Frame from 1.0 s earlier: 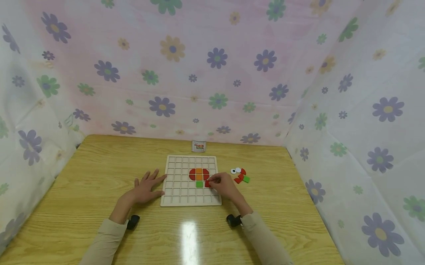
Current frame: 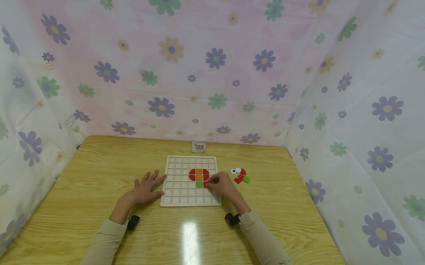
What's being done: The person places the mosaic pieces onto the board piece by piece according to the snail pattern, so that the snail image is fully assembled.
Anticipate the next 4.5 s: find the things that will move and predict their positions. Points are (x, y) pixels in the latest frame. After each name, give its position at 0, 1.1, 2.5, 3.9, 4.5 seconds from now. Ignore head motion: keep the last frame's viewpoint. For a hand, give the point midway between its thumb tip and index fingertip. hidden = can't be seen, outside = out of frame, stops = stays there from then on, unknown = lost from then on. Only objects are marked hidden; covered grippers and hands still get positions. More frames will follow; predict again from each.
green square mosaic piece: hidden (233, 197) (224, 195) (200, 185) (196, 185)
right hand: (210, 185) (241, 193) (229, 198) (204, 188) (199, 187)

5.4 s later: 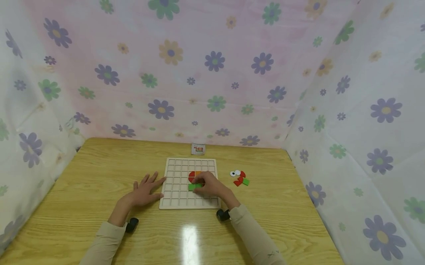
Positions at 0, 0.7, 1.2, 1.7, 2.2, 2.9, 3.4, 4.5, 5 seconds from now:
red quarter-circle mosaic piece: (237, 183) (237, 183) (237, 183) (237, 183) (237, 183) (236, 184) (235, 186) (226, 188) (224, 188)
right hand: (196, 189) (195, 189) (201, 182) (233, 183) (243, 184) (239, 186) (238, 188) (228, 191) (226, 191)

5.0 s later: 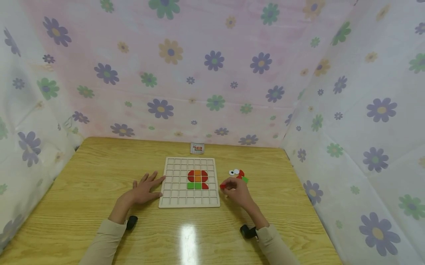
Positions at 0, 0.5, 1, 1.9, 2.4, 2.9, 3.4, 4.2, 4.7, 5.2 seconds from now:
red quarter-circle mosaic piece: (223, 187) (219, 185) (213, 183) (192, 182) (185, 185) stops
right hand: (225, 189) (222, 187) (216, 185) (195, 183) (188, 186) (188, 185) (187, 186) (193, 182) (223, 179) (252, 182)

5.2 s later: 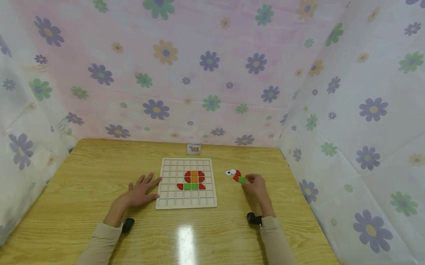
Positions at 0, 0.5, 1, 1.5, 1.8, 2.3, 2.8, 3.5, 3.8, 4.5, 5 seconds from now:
green square mosaic piece: (242, 180) (241, 179) (207, 180) (184, 179) (181, 179) stops
right hand: (248, 181) (247, 182) (212, 182) (188, 181) (185, 181) (186, 179) (193, 177) (184, 181) (205, 171) (238, 180) (239, 182)

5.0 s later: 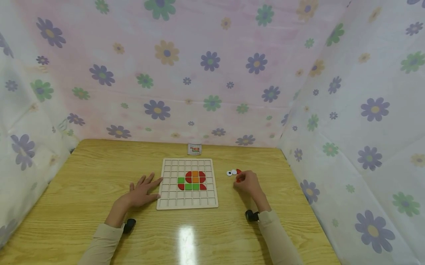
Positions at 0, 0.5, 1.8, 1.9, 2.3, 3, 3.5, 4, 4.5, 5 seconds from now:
red quarter-circle mosaic piece: (238, 180) (238, 183) (201, 179) (197, 177) (185, 174) (181, 174) stops
right hand: (240, 183) (240, 185) (204, 180) (200, 177) (188, 173) (184, 173) (184, 171) (225, 163) (242, 174) (244, 175)

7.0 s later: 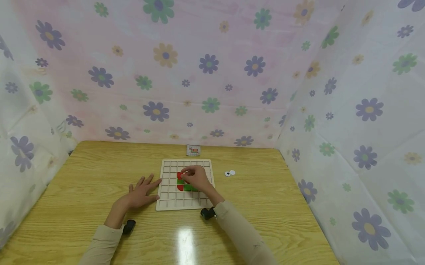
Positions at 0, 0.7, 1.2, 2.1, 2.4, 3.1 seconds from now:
red quarter-circle mosaic piece: (182, 174) (174, 175) stops
right hand: (184, 175) (177, 174) (177, 174) (182, 170) (206, 168) (231, 178)

